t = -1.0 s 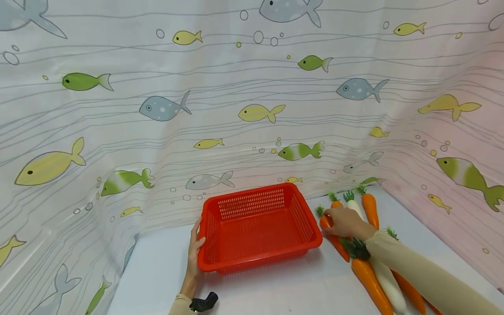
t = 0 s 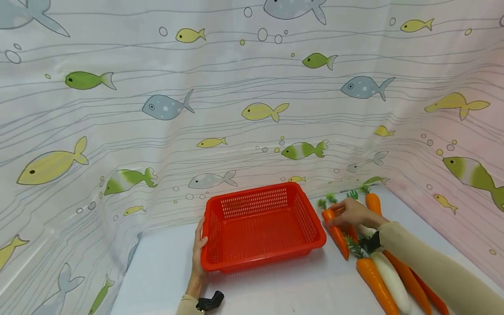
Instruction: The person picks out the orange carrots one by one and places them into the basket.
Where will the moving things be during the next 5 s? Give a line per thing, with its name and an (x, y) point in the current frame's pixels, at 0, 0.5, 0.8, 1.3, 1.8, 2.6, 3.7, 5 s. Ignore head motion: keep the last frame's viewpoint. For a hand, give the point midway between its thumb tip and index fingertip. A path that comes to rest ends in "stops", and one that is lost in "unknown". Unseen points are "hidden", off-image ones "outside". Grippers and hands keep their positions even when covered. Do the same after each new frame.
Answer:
small orange carrot: (336, 233) (331, 211) (326, 204) (307, 200) (281, 208) (252, 222) (229, 236) (228, 240)
right hand: (326, 218) (326, 197) (323, 191) (304, 187) (278, 195) (248, 211) (223, 229) (225, 232)

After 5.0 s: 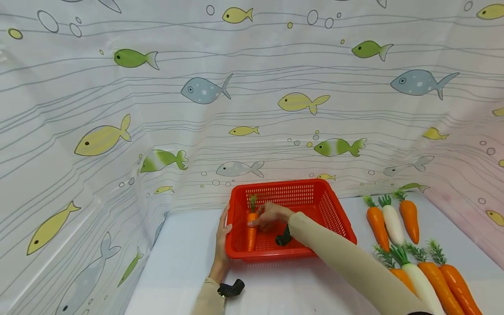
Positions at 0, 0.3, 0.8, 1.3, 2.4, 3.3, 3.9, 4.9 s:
small orange carrot: (379, 227) (379, 227) (379, 227) (379, 227) (379, 227) (379, 235) (373, 233) (354, 202)
right hand: (249, 223) (249, 223) (252, 219) (288, 191) (369, 209) (363, 217) (359, 217) (347, 182)

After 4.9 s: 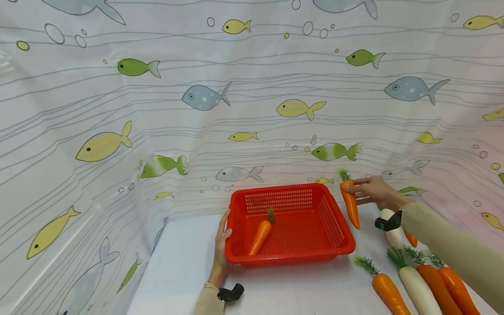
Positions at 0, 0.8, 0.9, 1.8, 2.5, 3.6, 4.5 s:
small orange carrot: (350, 203) (316, 202) (310, 205) (276, 231) (270, 232) (262, 234) (262, 235)
right hand: (345, 185) (312, 185) (306, 188) (270, 222) (264, 223) (254, 220) (251, 220)

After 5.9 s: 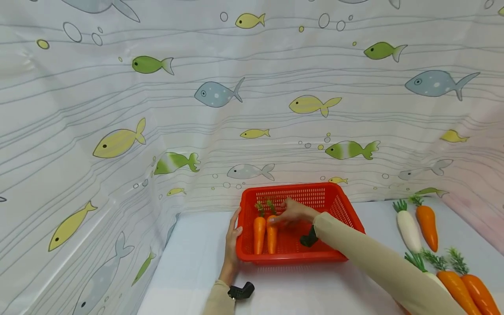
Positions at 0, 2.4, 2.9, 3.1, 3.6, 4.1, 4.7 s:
small orange carrot: (428, 227) (432, 228) (432, 227) (428, 223) (424, 214) (406, 208) (378, 203)
right hand: (272, 215) (425, 219) (428, 214) (427, 212) (427, 203) (407, 196) (373, 192)

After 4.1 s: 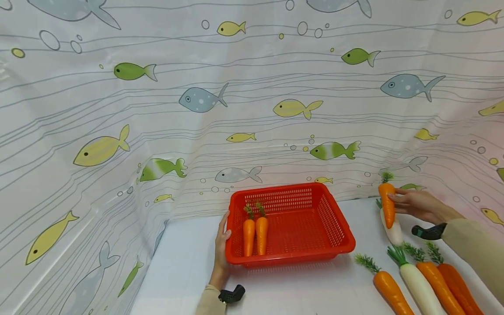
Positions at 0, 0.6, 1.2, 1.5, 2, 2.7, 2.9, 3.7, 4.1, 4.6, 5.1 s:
small orange carrot: (387, 204) (361, 200) (331, 205) (321, 207) (302, 213) (289, 222) (285, 226) (275, 230) stops
right hand: (388, 192) (357, 190) (329, 194) (319, 195) (299, 202) (283, 215) (280, 219) (271, 225) stops

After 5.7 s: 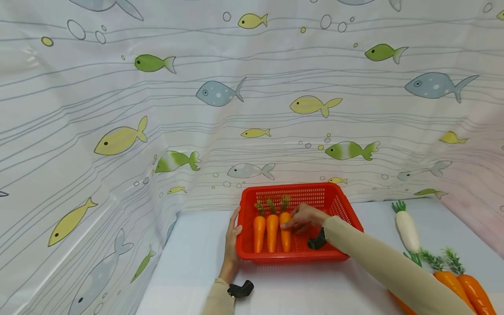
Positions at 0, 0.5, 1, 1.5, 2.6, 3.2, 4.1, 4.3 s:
large orange carrot: (402, 305) (402, 305) (402, 305) (402, 305) (412, 305) (409, 296) (403, 254) (401, 242)
right hand: (284, 226) (303, 217) (332, 212) (376, 234) (395, 293) (388, 277) (398, 232) (397, 220)

